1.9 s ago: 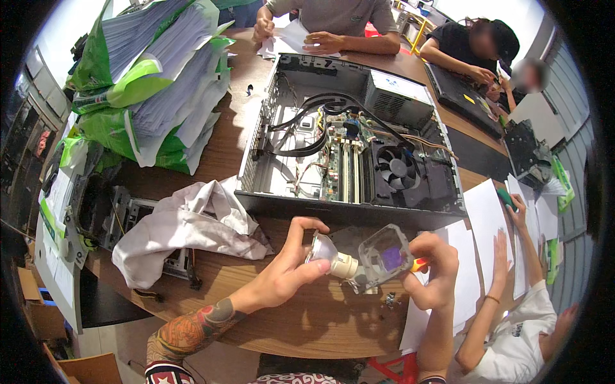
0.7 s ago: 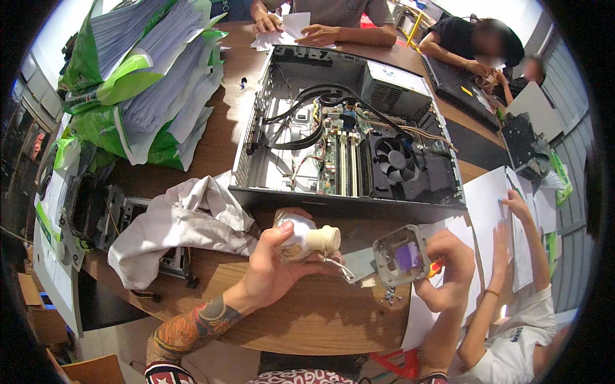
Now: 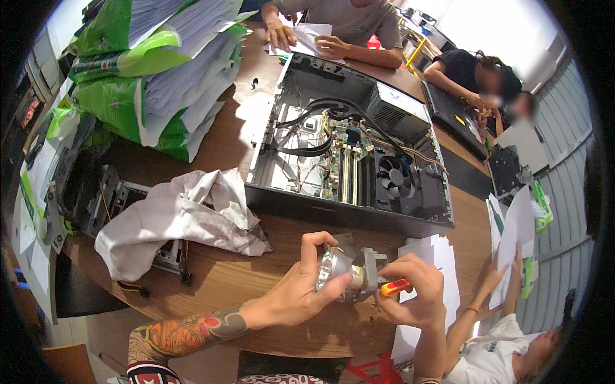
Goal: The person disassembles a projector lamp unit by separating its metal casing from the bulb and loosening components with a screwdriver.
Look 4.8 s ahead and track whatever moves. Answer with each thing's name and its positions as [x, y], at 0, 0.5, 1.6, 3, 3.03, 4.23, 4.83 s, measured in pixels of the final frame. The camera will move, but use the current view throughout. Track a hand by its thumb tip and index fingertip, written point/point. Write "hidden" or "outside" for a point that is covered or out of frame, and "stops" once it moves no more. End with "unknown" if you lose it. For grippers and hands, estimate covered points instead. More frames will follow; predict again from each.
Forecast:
projector lamp bulb with wired plate: [336, 273] [329, 260] [324, 253] [339, 274] [338, 274] [338, 282] [334, 284]
gray metal lamp casing: [372, 272] [355, 267] [379, 272] [374, 274] [373, 273] [366, 272] [362, 279]
red and yellow screwdriver: [393, 287] [381, 281] [405, 282] [402, 281] [400, 282] [405, 275] [400, 280]
left hand: [348, 277]/[331, 241] [348, 265]/[330, 229] [322, 253]/[317, 224] [349, 303]/[348, 242] [349, 302]/[347, 241] [357, 307]/[356, 238] [353, 309]/[348, 247]
right hand: [376, 292]/[385, 273] [361, 306]/[368, 260] [373, 293]/[388, 247] [364, 300]/[383, 249] [362, 300]/[382, 249] [364, 300]/[381, 248] [360, 307]/[375, 257]

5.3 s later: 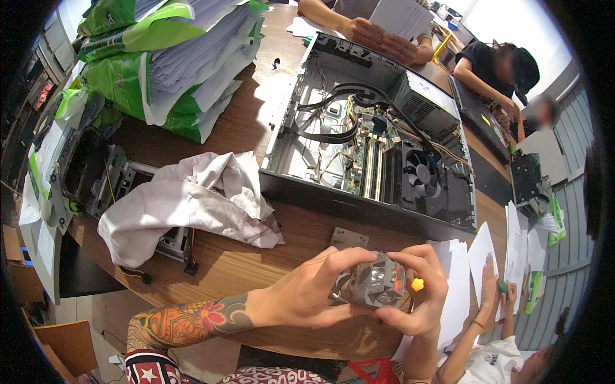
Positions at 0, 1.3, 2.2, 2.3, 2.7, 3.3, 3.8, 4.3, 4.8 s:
projector lamp bulb with wired plate: [346, 286] [368, 289] [361, 283] [363, 283] [368, 284] [365, 271] [369, 273] [355, 280] [352, 281]
gray metal lamp casing: [381, 281] [398, 269] [389, 281] [390, 285] [400, 292] [431, 267] [420, 279] [388, 279] [389, 281]
red and yellow screwdriver: [416, 284] [422, 281] [416, 286] [413, 290] [421, 303] [453, 289] [450, 286] [429, 292] [427, 292]
left hand: [360, 312]/[367, 254] [372, 316]/[370, 256] [364, 315]/[380, 246] [363, 317]/[381, 250] [357, 315]/[371, 246] [356, 306]/[366, 235] [360, 306]/[374, 237] [361, 311]/[381, 244] [362, 313]/[383, 244]
right hand: [371, 311]/[392, 258] [407, 296]/[400, 256] [368, 319]/[400, 249] [366, 327]/[398, 249] [381, 328]/[399, 263] [434, 297]/[434, 239] [423, 299]/[419, 258] [384, 298]/[403, 254] [386, 303]/[400, 254]

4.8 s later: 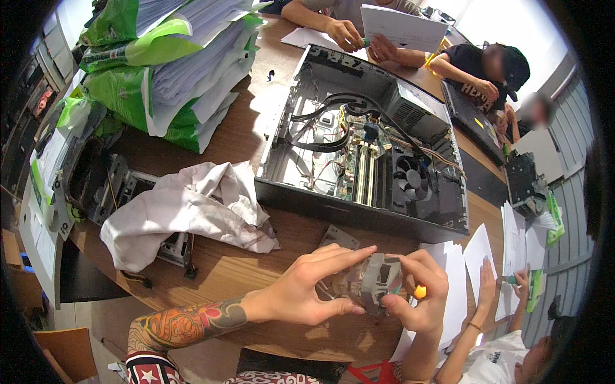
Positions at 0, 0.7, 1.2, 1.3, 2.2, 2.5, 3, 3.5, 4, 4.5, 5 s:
projector lamp bulb with wired plate: [346, 282] [351, 283] [351, 282] [351, 282] [346, 279] [348, 282] [344, 283] [349, 283] [352, 290] [355, 298] [364, 297]
gray metal lamp casing: [381, 282] [386, 282] [384, 282] [384, 282] [379, 279] [377, 282] [374, 283] [374, 278] [370, 267] stops
red and yellow screwdriver: [420, 292] [421, 289] [420, 290] [419, 290] [413, 284] [411, 287] [406, 287] [403, 292] [399, 296] [408, 294] [411, 279]
left hand: [356, 313]/[374, 246] [356, 312]/[374, 246] [356, 306]/[355, 249] [356, 305]/[354, 253] [359, 310]/[355, 250] [359, 312]/[356, 254] [358, 311]/[368, 255] [367, 303]/[375, 254] [350, 270]/[364, 246] [357, 283]/[363, 246] [358, 317]/[380, 250]
right hand: [380, 303]/[392, 256] [380, 303]/[394, 255] [379, 307]/[394, 257] [377, 307]/[393, 256] [376, 294]/[391, 258] [373, 297]/[386, 259] [371, 294]/[385, 260] [384, 273]/[388, 248] [355, 304]/[387, 248] [369, 297]/[390, 251] [380, 284]/[387, 252]

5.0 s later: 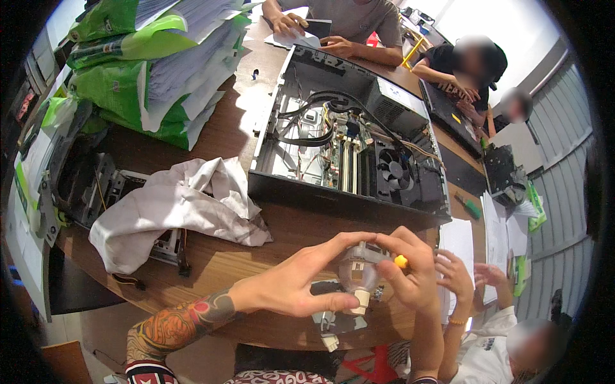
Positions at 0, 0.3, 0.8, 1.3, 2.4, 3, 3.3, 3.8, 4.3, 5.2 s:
projector lamp bulb with wired plate: [358, 281] [358, 283] [361, 281] [352, 279] [351, 289] [351, 291] [352, 292] [352, 294] stops
gray metal lamp casing: [364, 255] [361, 258] [358, 259] [357, 254] [353, 268] [352, 270] [353, 271] [353, 273] stops
red and yellow screwdriver: [401, 262] [398, 264] [397, 261] [427, 255] [404, 344] [402, 341] [403, 342] [404, 344] [399, 346] [392, 344]
left hand: [355, 301]/[369, 236] [352, 301]/[369, 242] [352, 299]/[368, 245] [344, 297]/[357, 248] [344, 305]/[356, 257] [345, 307]/[355, 259] [345, 307]/[357, 260] [345, 310]/[356, 263] [345, 311]/[357, 265] [341, 316]/[354, 265]
right hand: [371, 269]/[375, 239] [372, 267]/[372, 245] [374, 260]/[370, 250] [415, 257]/[398, 244] [409, 355]/[409, 343] [406, 352]/[406, 339] [410, 353]/[406, 340] [409, 357]/[408, 342] [406, 357]/[404, 345] [401, 355]/[400, 344]

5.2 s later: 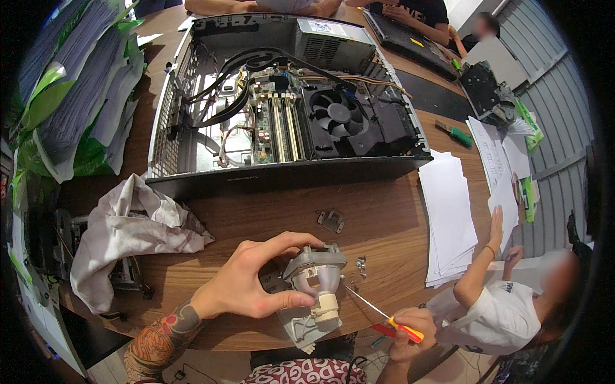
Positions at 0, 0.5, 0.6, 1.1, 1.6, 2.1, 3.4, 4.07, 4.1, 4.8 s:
projector lamp bulb with wired plate: [319, 285] [318, 286] [318, 286] [321, 284] [323, 290] [326, 290] stops
gray metal lamp casing: [316, 259] [316, 260] [315, 260] [318, 258] [309, 263] [311, 266] [308, 271] stops
red and yellow screwdriver: [392, 322] [399, 323] [402, 324] [420, 326] [415, 306] [412, 290] [413, 289] [411, 301] [411, 301] [410, 306]
left hand: [312, 309]/[317, 245] [313, 305]/[318, 247] [312, 306]/[318, 247] [316, 302]/[322, 244] [315, 302]/[321, 251] [314, 300]/[319, 255] [312, 302]/[318, 259] stops
right hand: [403, 336]/[403, 318] [407, 336]/[404, 318] [409, 337]/[407, 319] [441, 340]/[426, 321] [446, 318]/[424, 300] [439, 294]/[418, 287] [442, 291]/[419, 289] [439, 310]/[417, 300] [439, 309]/[417, 299] [434, 317]/[418, 305]

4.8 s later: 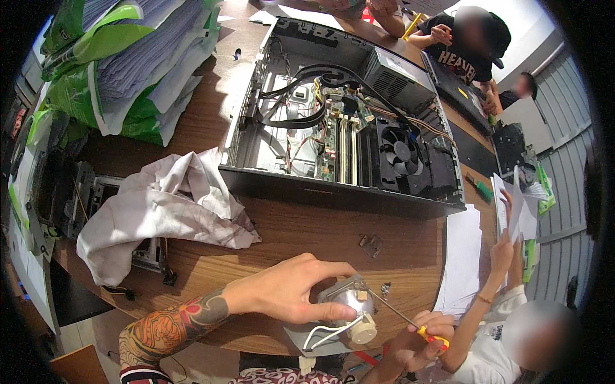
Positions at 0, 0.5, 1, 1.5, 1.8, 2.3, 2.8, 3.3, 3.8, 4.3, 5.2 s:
gray metal lamp casing: [344, 287] [345, 291] [345, 295] [350, 299] [354, 294] [353, 297] [352, 297] [349, 293] [342, 304] stops
red and yellow screwdriver: [421, 331] [423, 340] [419, 351] [423, 363] [422, 352] [419, 353] [417, 354] [408, 359] [400, 361] [397, 361] [395, 357]
left hand: [347, 318]/[349, 280] [349, 324]/[350, 284] [355, 327]/[349, 286] [357, 321]/[353, 287] [356, 312]/[355, 282] [355, 316]/[357, 283] [356, 326]/[354, 287] [353, 325]/[358, 280] [345, 329]/[375, 285] [343, 328]/[367, 292] [343, 330]/[362, 293]
right hand: [440, 343]/[427, 332] [434, 357]/[433, 339] [421, 380]/[428, 352] outside/[429, 363] [428, 375]/[430, 351] [425, 374]/[425, 355] [426, 374]/[423, 356] [414, 379]/[413, 359] [406, 383]/[406, 361] [399, 371]/[404, 359] [404, 371]/[402, 351]

